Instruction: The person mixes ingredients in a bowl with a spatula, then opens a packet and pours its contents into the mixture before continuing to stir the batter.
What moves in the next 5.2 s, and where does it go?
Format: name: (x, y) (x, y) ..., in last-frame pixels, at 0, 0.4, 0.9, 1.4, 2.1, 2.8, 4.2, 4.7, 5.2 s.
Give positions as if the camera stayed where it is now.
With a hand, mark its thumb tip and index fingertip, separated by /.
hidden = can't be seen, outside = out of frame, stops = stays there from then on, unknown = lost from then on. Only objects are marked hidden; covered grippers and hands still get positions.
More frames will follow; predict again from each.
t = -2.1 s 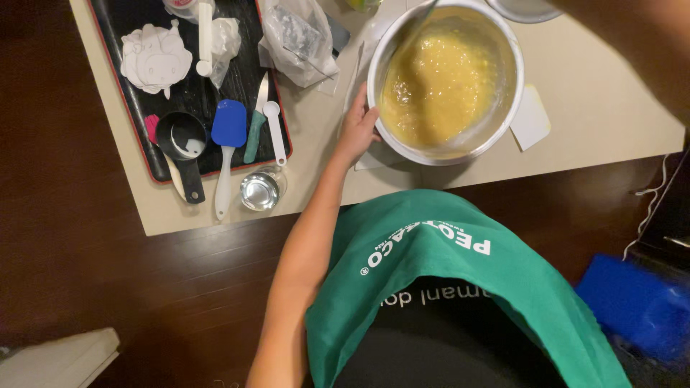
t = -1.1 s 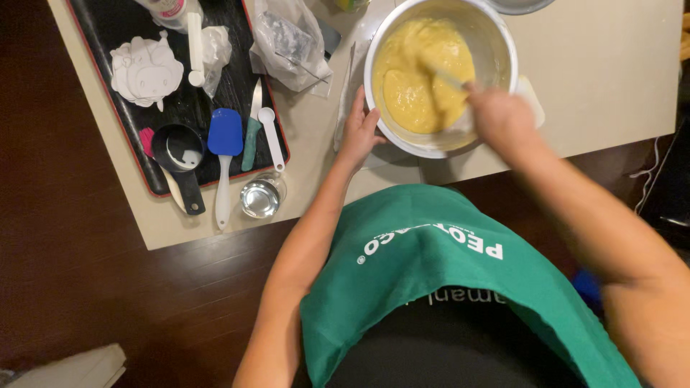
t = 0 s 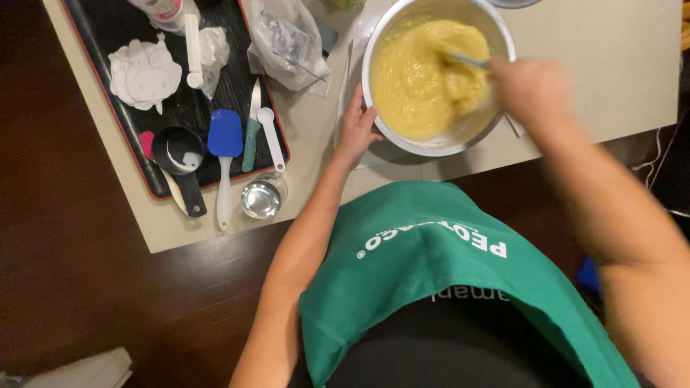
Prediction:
light blue handled spatula: (470, 61) (456, 71) (435, 119) (488, 142) stops
metal mixing bowl of batter: (439, 73) (439, 72) (436, 76) (454, 83) stops
yellow-green packet: (345, 3) (345, 3) (345, 3) (345, 3) outside outside (355, 148) (331, 146) (333, 157)
left hand: (375, 106)/(363, 79) (373, 104)/(362, 77) (367, 103)/(359, 76) (375, 122)/(371, 119) outside outside (348, 149)/(353, 144) (344, 163)/(349, 155) (348, 170)/(347, 164)
right hand: (492, 86)/(481, 81) (486, 97)/(478, 90) (475, 124)/(467, 117) (509, 110)/(515, 93) outside outside (354, 127)/(356, 111) (357, 166)/(357, 152) (355, 169)/(358, 161)

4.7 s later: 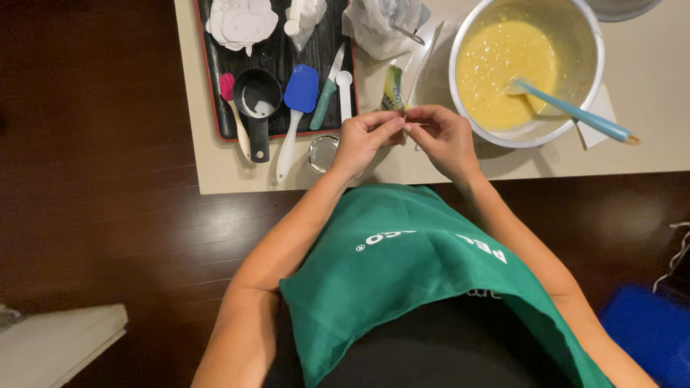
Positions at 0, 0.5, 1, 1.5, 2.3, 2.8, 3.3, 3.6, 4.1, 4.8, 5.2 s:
yellow-green packet: (395, 93) (395, 103) (406, 98) (402, 101) (395, 80) (402, 86) (418, 82) (409, 98) (411, 72) (431, 89) (455, 116)
left hand: (396, 121)/(402, 117) (401, 127)/(399, 123) (398, 128)/(392, 123) (404, 136)/(393, 135) (407, 121)/(395, 123) (398, 115)/(388, 114) (406, 104)/(394, 102) (400, 85)/(387, 92) (403, 80)/(396, 79) (420, 60)/(404, 64) (466, 75)/(452, 78)
right hand: (409, 126)/(411, 114) (407, 128)/(410, 122) (411, 125)/(420, 129) (414, 132)/(416, 136) (415, 111)/(433, 117) (411, 118)/(427, 126) (411, 110)/(428, 122) (428, 106)/(436, 120) (411, 88)/(426, 94) (473, 91)/(450, 84) (485, 120)/(440, 96)

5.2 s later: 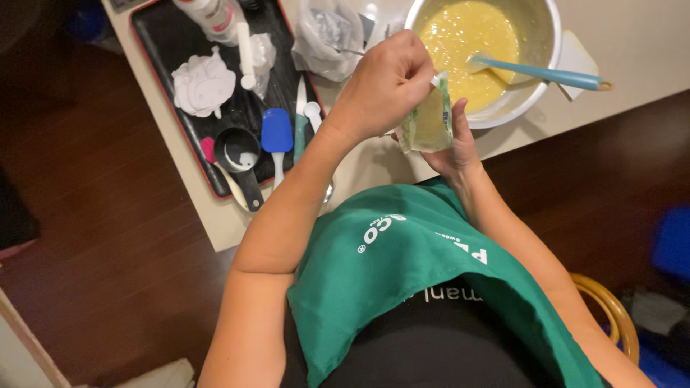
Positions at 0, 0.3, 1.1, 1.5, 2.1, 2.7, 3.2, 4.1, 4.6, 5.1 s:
yellow-green packet: (427, 114) (466, 104) (541, 60) (525, 33) (535, 40) (516, 40) (528, 39) (540, 31) (536, 30) (544, 24)
left hand: (428, 70)/(416, 76) (466, 60)/(451, 70) (467, 56)/outside (456, 58)/(468, 6) (461, 46)/outside (531, 92)/outside (540, 72)/outside (542, 74)/outside (538, 68)/outside (551, 70)/outside
right hand: (465, 102)/(416, 89) (501, 100)/(449, 89) (633, 51)/(612, 50) outside outside (527, 27)/outside (517, 78)/(554, 8) (521, 76)/(560, 22) (523, 81)/(560, 28) (515, 75)/outside

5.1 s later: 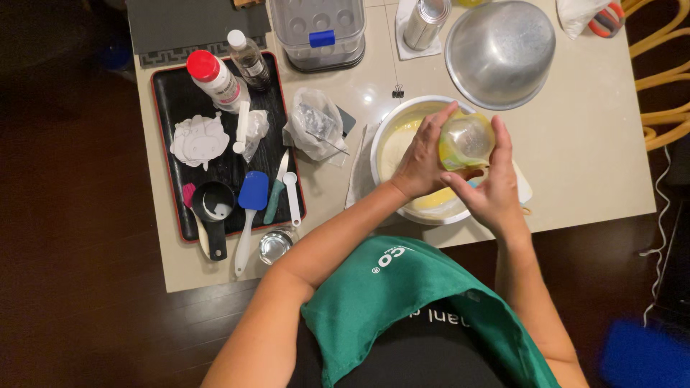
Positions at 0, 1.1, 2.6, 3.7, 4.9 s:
yellow-green packet: (466, 143) (477, 167) (484, 161) (483, 144) (457, 173)
left hand: (474, 176)/(451, 106) (452, 173)/(447, 162) (446, 170)/(441, 162) (438, 182)/(430, 174) (430, 176)/(436, 163)
right hand: (447, 174)/(500, 119) (480, 184)/(489, 142) (499, 162)/(493, 157) (504, 149)/(503, 138) (476, 167)/(479, 159)

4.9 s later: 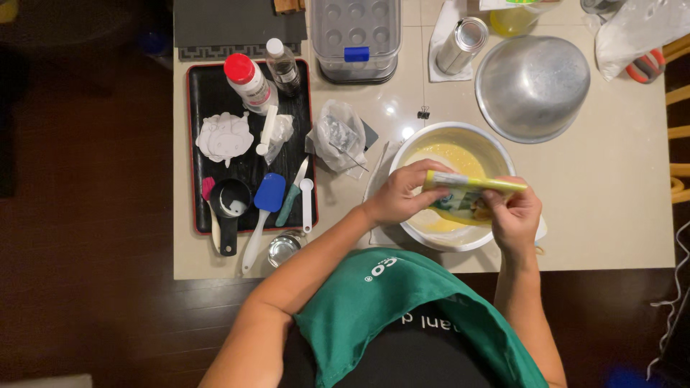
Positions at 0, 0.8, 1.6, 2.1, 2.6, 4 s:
yellow-green packet: (469, 194) (431, 195) (417, 197) (432, 213) (455, 192) (378, 98)
left hand: (442, 193)/(450, 181) (413, 185)/(418, 179) (406, 187)/(403, 169) (412, 208)/(420, 199) (427, 203)/(427, 191) (359, 127)/(355, 114)
right hand: (489, 191)/(493, 184) (447, 191)/(444, 182) (436, 201)/(437, 195) (449, 210)/(454, 203) (477, 194)/(479, 176) (397, 101)/(400, 95)

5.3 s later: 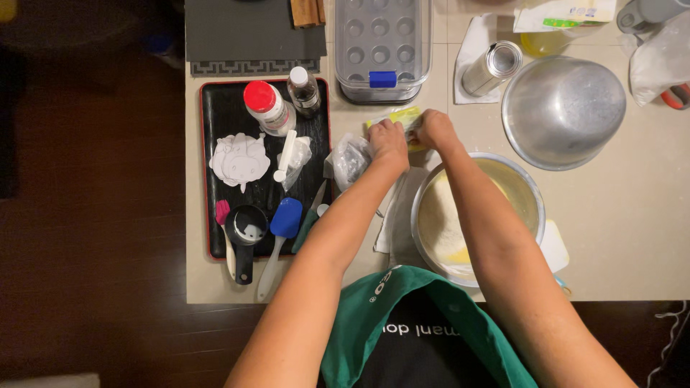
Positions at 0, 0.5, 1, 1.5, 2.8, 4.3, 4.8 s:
light blue handled spatula: (558, 281) (558, 281) (527, 257) (507, 250) (527, 224) (496, 260) (504, 234)
metal mixing bowl of batter: (477, 219) (477, 219) (488, 216) (483, 210) (485, 209) (473, 197) (475, 216)
yellow-green packet: (401, 124) (384, 118) (395, 137) stops
flat dark gray rectangular object: hidden (373, 135) (392, 154) stops
left hand: (399, 162)/(389, 129) (404, 141)/(402, 122) (450, 227)/(440, 184) (423, 222)/(417, 202) (422, 219)/(423, 191) (411, 211)/(409, 186) (415, 226)/(415, 199)
right hand: (417, 129)/(423, 120) (434, 137)/(437, 124) (532, 282)/(555, 275) (511, 264)/(525, 264) (542, 236)/(545, 228) (516, 275)/(513, 264) (520, 250)/(520, 240)

